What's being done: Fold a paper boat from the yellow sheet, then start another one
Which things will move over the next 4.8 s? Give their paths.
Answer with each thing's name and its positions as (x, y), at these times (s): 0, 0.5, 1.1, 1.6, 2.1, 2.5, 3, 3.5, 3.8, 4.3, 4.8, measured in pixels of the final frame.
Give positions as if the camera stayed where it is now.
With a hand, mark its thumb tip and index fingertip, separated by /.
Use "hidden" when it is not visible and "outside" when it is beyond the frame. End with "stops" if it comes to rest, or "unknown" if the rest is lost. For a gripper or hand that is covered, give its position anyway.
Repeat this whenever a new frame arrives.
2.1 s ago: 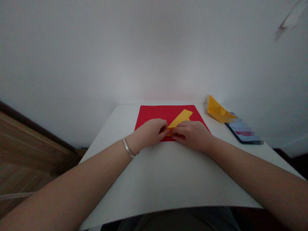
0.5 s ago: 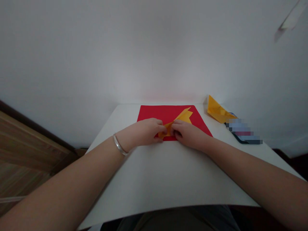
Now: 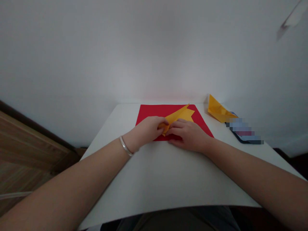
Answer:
partly folded yellow paper: (179, 119) (183, 120) (184, 118) (184, 118) (184, 119) (184, 120) (183, 123) (186, 125) (183, 124) (180, 125) (178, 125)
left hand: (163, 129)/(168, 128) (162, 132)/(167, 131) (164, 133)/(167, 130) (164, 131)/(167, 132) (165, 133)/(164, 135) (165, 136)/(168, 137) (173, 138)/(172, 137) (173, 140)/(177, 133) (173, 140)/(176, 130) (171, 136)/(174, 124) (165, 127)/(173, 117)
right hand: (170, 140)/(167, 136) (167, 136)/(167, 137) (172, 133)/(170, 133) (175, 134)/(173, 137) unknown

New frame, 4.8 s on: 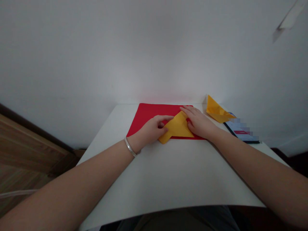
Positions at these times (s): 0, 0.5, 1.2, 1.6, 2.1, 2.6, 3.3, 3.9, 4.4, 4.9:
partly folded yellow paper: (177, 126) (172, 114) (175, 126) (171, 127) (164, 122) (162, 121) (161, 123) stops
left hand: (164, 128)/(172, 118) (165, 122)/(172, 119) (170, 135)/(175, 132) (168, 135)/(172, 132) (164, 132)/(169, 129) (170, 136)/(171, 135) (170, 138)/(175, 136) (170, 137)/(172, 138) (171, 138)/(174, 137) (171, 138)/(176, 138)
right hand: (189, 121)/(181, 109) (184, 120)/(180, 106) (181, 128)/(182, 128) (179, 130)/(174, 128) (178, 133)/(176, 132) (178, 133)/(176, 134) (181, 134)/(177, 136) (177, 133)/(178, 134) (176, 134)/(183, 133) (182, 133)/(189, 133)

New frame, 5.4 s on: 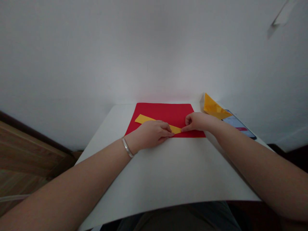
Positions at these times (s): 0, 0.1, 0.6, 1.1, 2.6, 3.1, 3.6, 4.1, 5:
partly folded yellow paper: (159, 123) (159, 123) (159, 123) (158, 122) (153, 121) (153, 122) (153, 121) (156, 121) (158, 121)
left hand: (169, 136)/(174, 137) (168, 137)/(173, 137) (168, 136)/(173, 137) (167, 136)/(171, 136) (172, 133)/(178, 128) (173, 137)/(179, 134) (173, 136)/(178, 135) (169, 136)/(175, 136) (168, 133)/(172, 133)
right hand: (181, 132)/(190, 129) (183, 131)/(191, 128) (182, 131)/(190, 129) (183, 127)/(184, 127) (182, 129)/(183, 132) (182, 130)/(188, 129) stops

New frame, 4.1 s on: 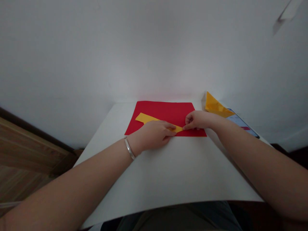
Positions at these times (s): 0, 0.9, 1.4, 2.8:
partly folded yellow paper: (157, 120) (159, 120) (165, 125) (175, 116)
left hand: (170, 136)/(176, 136) (169, 133)/(174, 133) (166, 131)/(167, 117) (159, 116)/(155, 112)
right hand: (183, 130)/(189, 128) (185, 128)/(190, 127) (176, 128)/(181, 126) (192, 108)/(198, 108)

